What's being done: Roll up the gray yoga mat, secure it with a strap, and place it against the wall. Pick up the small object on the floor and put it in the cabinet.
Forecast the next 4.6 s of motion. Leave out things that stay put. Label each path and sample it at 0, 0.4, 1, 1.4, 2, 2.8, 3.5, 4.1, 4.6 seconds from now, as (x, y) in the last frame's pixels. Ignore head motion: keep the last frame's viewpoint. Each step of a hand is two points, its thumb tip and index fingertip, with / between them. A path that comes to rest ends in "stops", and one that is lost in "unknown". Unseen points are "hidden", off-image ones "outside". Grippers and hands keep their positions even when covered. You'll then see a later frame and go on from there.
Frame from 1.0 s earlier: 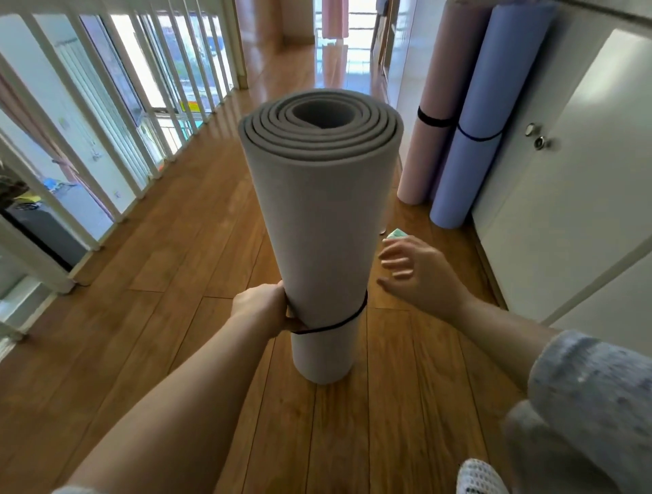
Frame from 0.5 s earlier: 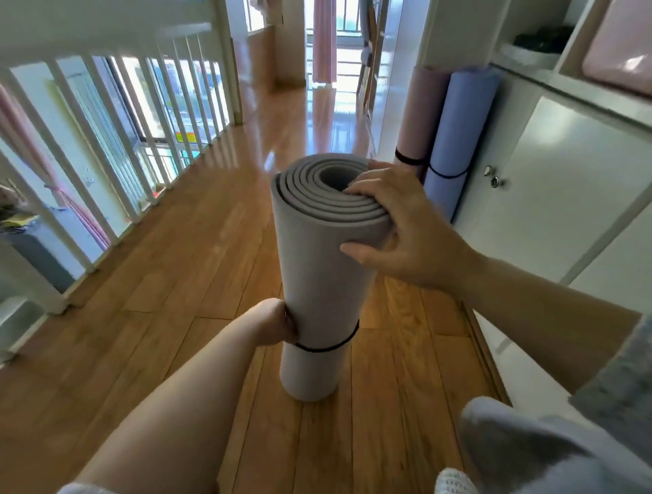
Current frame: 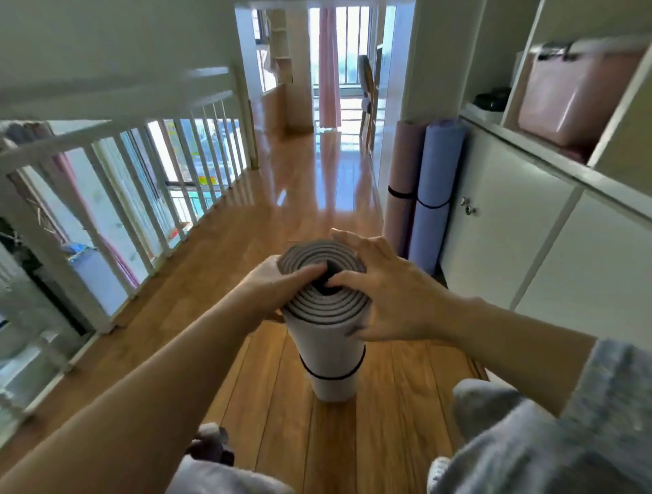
rolled gray yoga mat: (329, 326) (363, 296) (397, 204) (398, 207) (402, 208) (406, 205) (411, 213) stops
small green tube with white cap: (380, 281) (380, 281) (380, 281) (380, 281) (380, 281) (380, 281) (380, 281) (376, 275) (373, 269)
left hand: (327, 254)/(309, 267) (372, 220)/(356, 203) (401, 158)/(389, 159) (399, 140)/(390, 142) (419, 149)/(409, 132) (404, 147)/(391, 134) (388, 171)/(382, 161) (355, 276)/(352, 266) (354, 284)/(353, 274)
right hand: (345, 336)/(323, 276) (401, 289)/(381, 235) (411, 184)/(408, 161) (407, 168)/(407, 148) (416, 150)/(414, 135) (413, 140)/(411, 126) (399, 172)/(397, 172) (373, 273)/(372, 267) (366, 277)/(356, 268)

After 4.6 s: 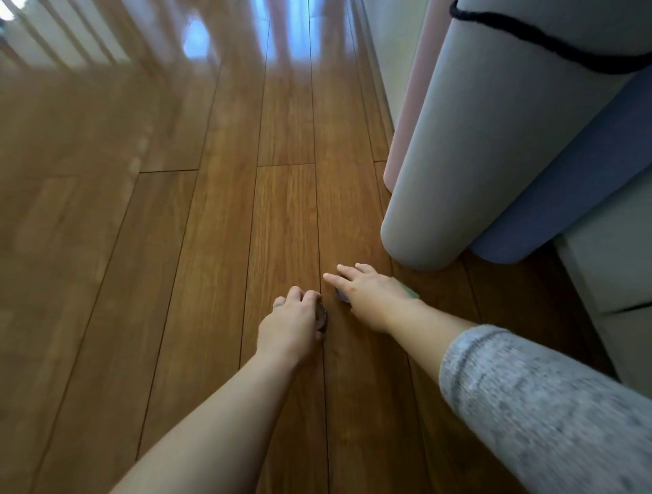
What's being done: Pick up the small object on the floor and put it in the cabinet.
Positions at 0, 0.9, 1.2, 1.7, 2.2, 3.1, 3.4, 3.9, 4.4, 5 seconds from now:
small round tin base: (319, 316) (320, 280) (332, 287) (347, 266) (341, 268) (363, 267) (422, 281) outside hidden hidden
round patterned tin lid: (342, 295) (332, 268) (339, 274) (348, 257) (343, 259) (367, 254) (418, 258) (615, 441) hidden hidden
small green tube with white cap: (410, 292) (410, 292) (410, 292) (410, 292) (410, 292) (440, 283) (498, 293) outside hidden hidden
left hand: (319, 324)/(317, 286) (350, 286)/(338, 259) (337, 262)/(347, 263) (341, 248)/(350, 241) (371, 270)/(367, 227) (407, 265)/(381, 210) (503, 284)/(417, 193) outside/(611, 348) unknown
right hand: (354, 294)/(324, 265) (335, 278)/(343, 259) (332, 287)/(335, 254) (366, 237)/(350, 250) (356, 243)/(346, 257) (422, 284)/(429, 276) (480, 254)/(458, 273) outside/(635, 450) unknown

